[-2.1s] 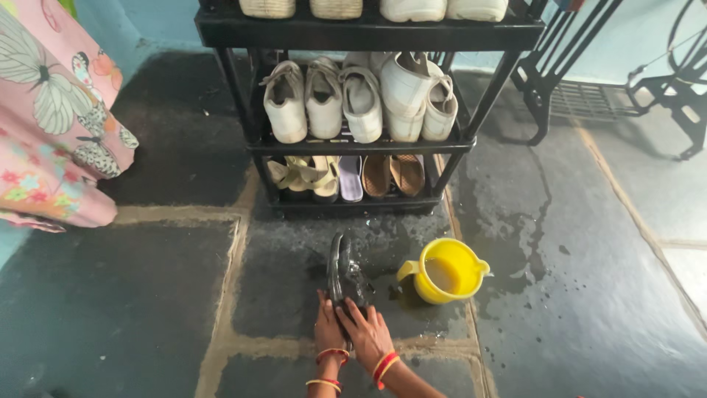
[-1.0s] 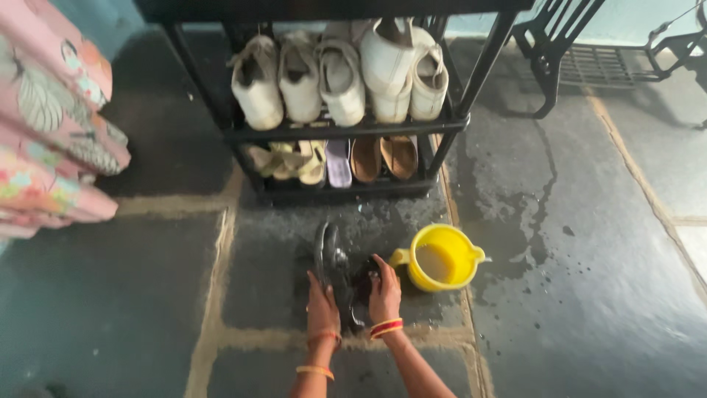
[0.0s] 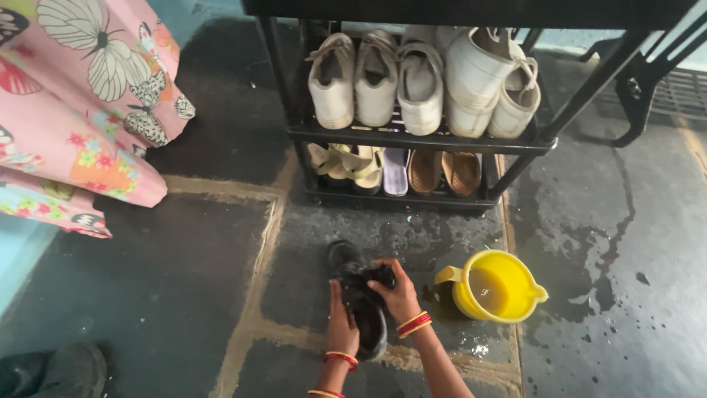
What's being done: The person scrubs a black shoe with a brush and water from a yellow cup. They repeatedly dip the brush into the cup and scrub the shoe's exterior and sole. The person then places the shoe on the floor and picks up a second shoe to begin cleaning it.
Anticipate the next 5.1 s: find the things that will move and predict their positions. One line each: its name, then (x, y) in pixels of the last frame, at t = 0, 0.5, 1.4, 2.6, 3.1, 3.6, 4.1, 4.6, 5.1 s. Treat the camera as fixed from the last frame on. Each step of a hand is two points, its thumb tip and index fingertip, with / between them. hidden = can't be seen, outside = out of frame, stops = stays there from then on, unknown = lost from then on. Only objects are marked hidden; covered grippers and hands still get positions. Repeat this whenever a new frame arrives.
black leather shoe: (356, 296) (364, 295) (368, 289) (362, 280) (364, 295) (362, 300) (363, 293) (366, 286) (386, 286)
small black scrubber: (381, 276) (367, 281) (375, 265) hidden (375, 282) (393, 285) (401, 334) (408, 299) (417, 251)
left hand: (348, 312)/(334, 279) (348, 312)/(336, 279) (352, 307)/(338, 277) (363, 304)/(345, 282) (353, 311)/(333, 284) (353, 315)/(333, 289) (351, 313)/(336, 288) (357, 296)/(360, 287) (374, 303)/(378, 288)
right hand: (372, 283)/(379, 264) (376, 285)/(361, 278) (384, 263)/(368, 255) (343, 322)/(335, 315) (380, 286)/(371, 276) (401, 289)/(394, 275) (394, 328)/(395, 322) (380, 303)/(386, 273) (419, 267)/(407, 250)

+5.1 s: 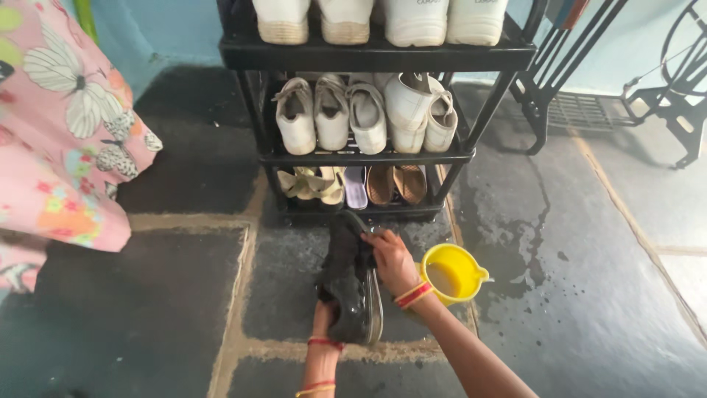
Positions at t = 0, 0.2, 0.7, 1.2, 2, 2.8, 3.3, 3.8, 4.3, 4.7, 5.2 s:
black leather shoe: (350, 279) (355, 272) (382, 273) (392, 262) (404, 280) (356, 266) (370, 265) (354, 270) (367, 274) (405, 293) (387, 285)
small black scrubber: (373, 239) (388, 285) (433, 255) (446, 263) (459, 259) (400, 304) (422, 285) (407, 300) (387, 306) (429, 263) (395, 254)
left hand: (341, 294)/(344, 281) (347, 283)/(358, 272) (367, 292)/(358, 262) (368, 283)/(367, 258) (378, 287)/(379, 265) (337, 269)/(354, 262) (343, 273)/(360, 266) (336, 274)/(354, 266) (367, 271)/(383, 263) (385, 283)/(398, 271) (367, 270)/(388, 257)
right hand: (376, 253)/(365, 239) (385, 297)/(373, 278) (418, 261)/(424, 238) (423, 274)/(437, 246) (445, 259)/(448, 243) (391, 302)/(392, 284) (408, 285)/(411, 270) (397, 298)/(398, 283) (388, 323)/(375, 295) (422, 258)/(416, 251) (409, 275)/(400, 252)

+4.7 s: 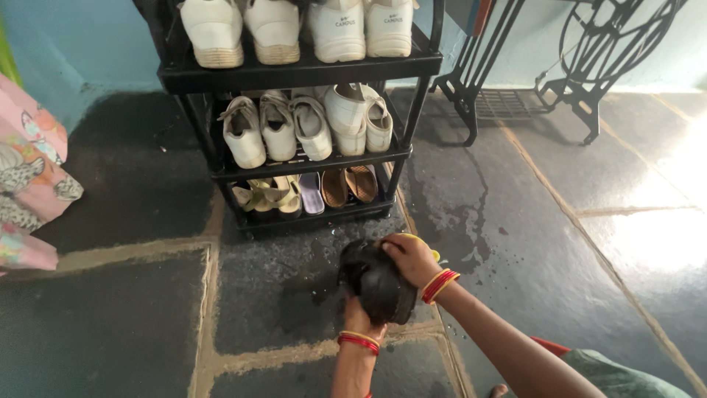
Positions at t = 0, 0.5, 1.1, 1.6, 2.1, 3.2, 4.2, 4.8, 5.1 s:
black leather shoe: (376, 281) (359, 276) (357, 255) (325, 267) (307, 273) (321, 267) (335, 270) (334, 272) (320, 274)
small black scrubber: (389, 248) (358, 243) (379, 252) (366, 256) (362, 270) (376, 259) (382, 273) (382, 274) (351, 287)
left hand: (357, 276)/(367, 264) (339, 266)/(356, 252) (344, 258)/(329, 262) (301, 272)/(331, 251) (274, 290)/(301, 261) (304, 279)/(320, 258) (325, 279)/(346, 249) (320, 282)/(333, 257) (309, 295)/(326, 266)
right hand: (382, 245)/(377, 240) (372, 257)/(362, 241) (371, 247)/(370, 236) (364, 258)/(362, 243) (358, 280)/(351, 269) (363, 260)/(364, 253) (370, 270)/(367, 261) (373, 269)/(371, 260) (356, 295)/(349, 282)

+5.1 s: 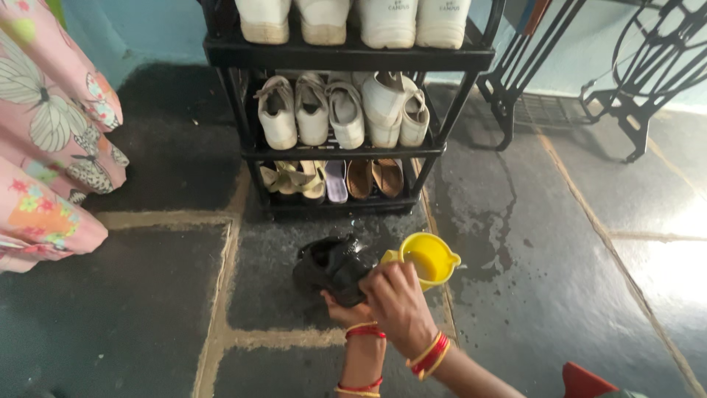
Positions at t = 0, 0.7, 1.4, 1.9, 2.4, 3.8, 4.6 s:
black leather shoe: (334, 270) (349, 272) (325, 255) (333, 272) (347, 276) (371, 277) (327, 250)
small black scrubber: (369, 286) (410, 257) (367, 275) (369, 289) (374, 278) (410, 244) (359, 292)
left hand: (321, 290)/(340, 262) (334, 292)/(353, 266) (342, 276)/(325, 276) (312, 289)/(341, 260) (345, 277)/(363, 260) (348, 270)/(375, 260) (309, 269)/(315, 260)
right hand: (372, 295)/(367, 281) (393, 260)/(398, 254) (368, 279)/(364, 268) (364, 292)/(363, 283) (372, 277)/(370, 269) (401, 239)/(406, 230) (357, 307)/(347, 289)

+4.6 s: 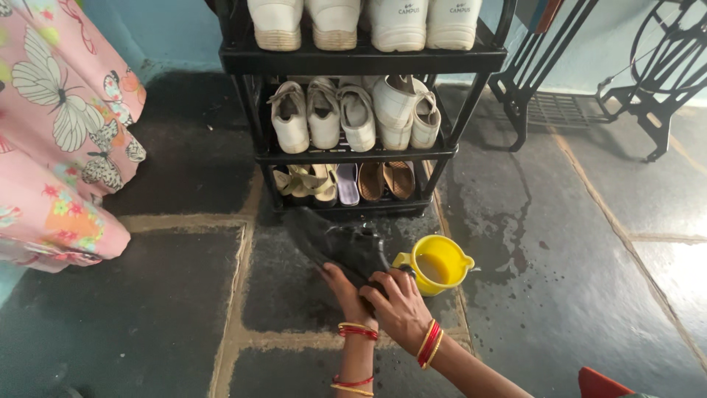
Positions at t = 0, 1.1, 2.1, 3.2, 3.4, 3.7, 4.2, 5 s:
black leather shoe: (342, 250) (406, 269) (349, 300) (362, 286) stops
small black scrubber: (376, 292) (412, 266) (443, 252) (417, 274) (423, 260) (425, 274) (415, 288) (438, 267)
left hand: (325, 269)/(330, 260) (420, 294)/(367, 245) (343, 305)/(313, 308) (372, 317)/(342, 298) (366, 319)/(341, 298) (369, 313)/(341, 297) (378, 314)/(345, 297) (438, 245)/(427, 236)
right hand: (373, 307)/(363, 289) (405, 265)/(403, 253) (459, 241)/(457, 239) (416, 281)/(416, 275) (429, 267)/(431, 259) (437, 268)/(432, 268) (410, 291)/(413, 282) (438, 251)/(435, 251)

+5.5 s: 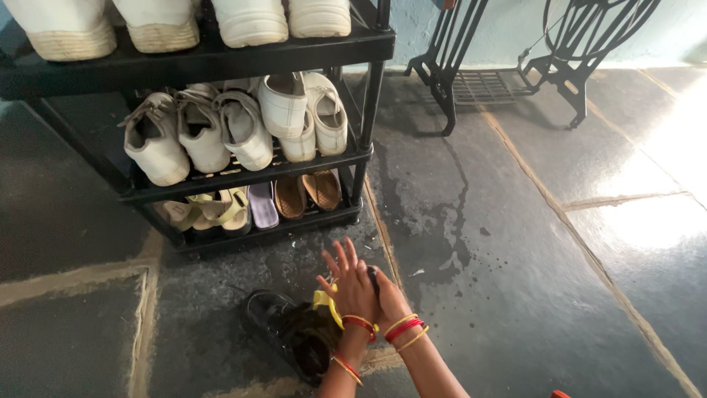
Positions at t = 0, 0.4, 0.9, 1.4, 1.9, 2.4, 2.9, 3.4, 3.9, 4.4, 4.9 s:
small black scrubber: (372, 281) (365, 288) (369, 269) (369, 274) (352, 278) (366, 268) (379, 265) (364, 269) (371, 269) (384, 273) (375, 273)
left hand: (364, 261)/(345, 239) (342, 274)/(322, 255) (331, 275)/(326, 254) (327, 277)/(328, 257) (312, 275)/(317, 256) (312, 278)/(320, 260) (313, 278)/(323, 261) (314, 281)/(324, 263) (314, 282)/(323, 264) stops
right hand: (376, 270)/(354, 271) (362, 264)/(361, 267) (359, 261)/(351, 256) (367, 255)/(362, 271) (367, 263)/(355, 259) (360, 255)/(357, 245) (378, 233)/(378, 260) (374, 237)/(363, 255) (364, 261)/(369, 250) (390, 230)/(380, 257) (382, 234)/(371, 256)

